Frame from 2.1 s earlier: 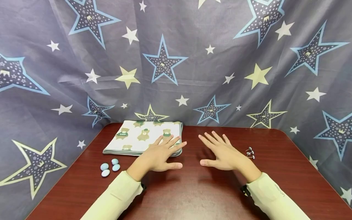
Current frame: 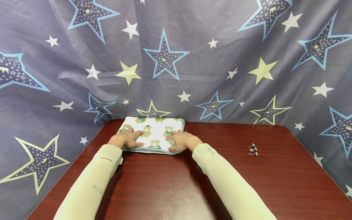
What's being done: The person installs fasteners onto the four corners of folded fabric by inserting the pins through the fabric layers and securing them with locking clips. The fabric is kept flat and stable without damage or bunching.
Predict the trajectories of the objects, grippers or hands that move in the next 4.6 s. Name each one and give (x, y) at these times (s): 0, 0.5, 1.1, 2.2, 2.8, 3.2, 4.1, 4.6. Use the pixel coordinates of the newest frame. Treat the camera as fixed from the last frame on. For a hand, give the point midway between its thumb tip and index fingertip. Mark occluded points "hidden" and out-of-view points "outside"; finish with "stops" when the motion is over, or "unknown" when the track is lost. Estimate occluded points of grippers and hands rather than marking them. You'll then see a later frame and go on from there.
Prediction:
folded white bear-print fabric: (149, 134) (150, 135) (156, 136) (172, 138) (181, 140) (184, 141) (186, 145) (187, 145)
left hand: (140, 137) (143, 139) (148, 139) (164, 140) (174, 142) (176, 144) (180, 149) (185, 150)
right hand: (162, 143) (165, 144) (170, 145) (188, 148) (199, 150) (202, 151) (206, 155) (206, 154)

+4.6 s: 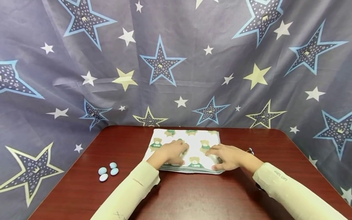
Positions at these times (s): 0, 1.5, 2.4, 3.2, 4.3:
metal pin with pale round head: (250, 149) hidden (248, 149) (237, 139) (203, 135)
left hand: (183, 155) (199, 158) (197, 148) (192, 141) (192, 138)
right hand: (204, 159) (237, 149) (245, 150) (233, 141) (199, 145)

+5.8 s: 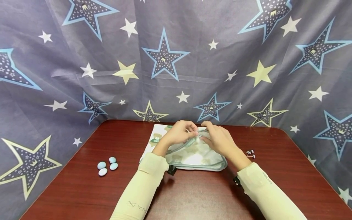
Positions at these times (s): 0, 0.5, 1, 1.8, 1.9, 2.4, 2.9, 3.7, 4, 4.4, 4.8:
round light blue locking clip: (114, 166) (114, 166) (114, 166) (114, 166) (114, 166) (114, 166) (117, 165) (121, 163) (124, 159) (144, 135) (168, 127)
left hand: (193, 133) (193, 135) (192, 133) (161, 145) (156, 146) (130, 151) (117, 164) (119, 164) (121, 159) (142, 136) (165, 127)

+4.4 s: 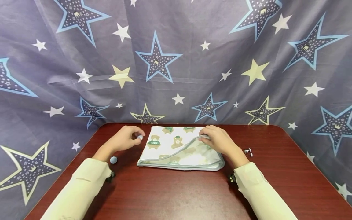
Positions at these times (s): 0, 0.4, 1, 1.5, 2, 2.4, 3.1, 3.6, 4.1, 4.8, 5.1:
round light blue locking clip: (140, 137) (164, 128) (186, 127) (193, 130) (194, 130) (195, 132) (197, 132) (197, 131) (197, 131) hidden hidden
left hand: (139, 138) (161, 129) (183, 127) (190, 130) (191, 130) (192, 132) (192, 132) (190, 132) (189, 138) (177, 125) (167, 127)
right hand: (194, 138) (194, 138) (193, 139) (194, 139) (194, 139) (194, 139) (195, 136) (195, 136) (195, 136) (204, 129) (213, 134)

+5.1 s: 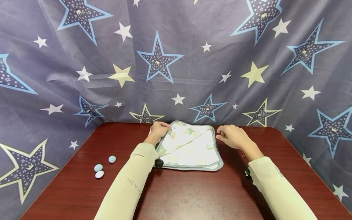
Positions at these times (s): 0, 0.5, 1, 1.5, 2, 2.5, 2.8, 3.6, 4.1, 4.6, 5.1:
metal pin with pale round head: hidden hidden hidden hidden hidden hidden hidden (241, 148) (232, 147) (223, 142) (213, 134)
left hand: (166, 128) (160, 133) (176, 142) (184, 165) (184, 163) (185, 164) (185, 164) (188, 163) (188, 154) (185, 143) (181, 138)
right hand: (212, 134) (228, 145) (235, 151) (236, 153) (237, 153) (236, 151) (236, 149) (236, 150) (229, 148) (219, 142) (208, 135)

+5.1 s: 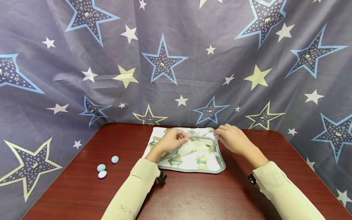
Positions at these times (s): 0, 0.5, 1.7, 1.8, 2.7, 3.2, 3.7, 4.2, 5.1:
left hand: (184, 139) (184, 138) (186, 139) (187, 140) (187, 143) (188, 143) (188, 143) (186, 143) (144, 148)
right hand: (211, 136) (198, 139) (192, 143) (192, 142) stops

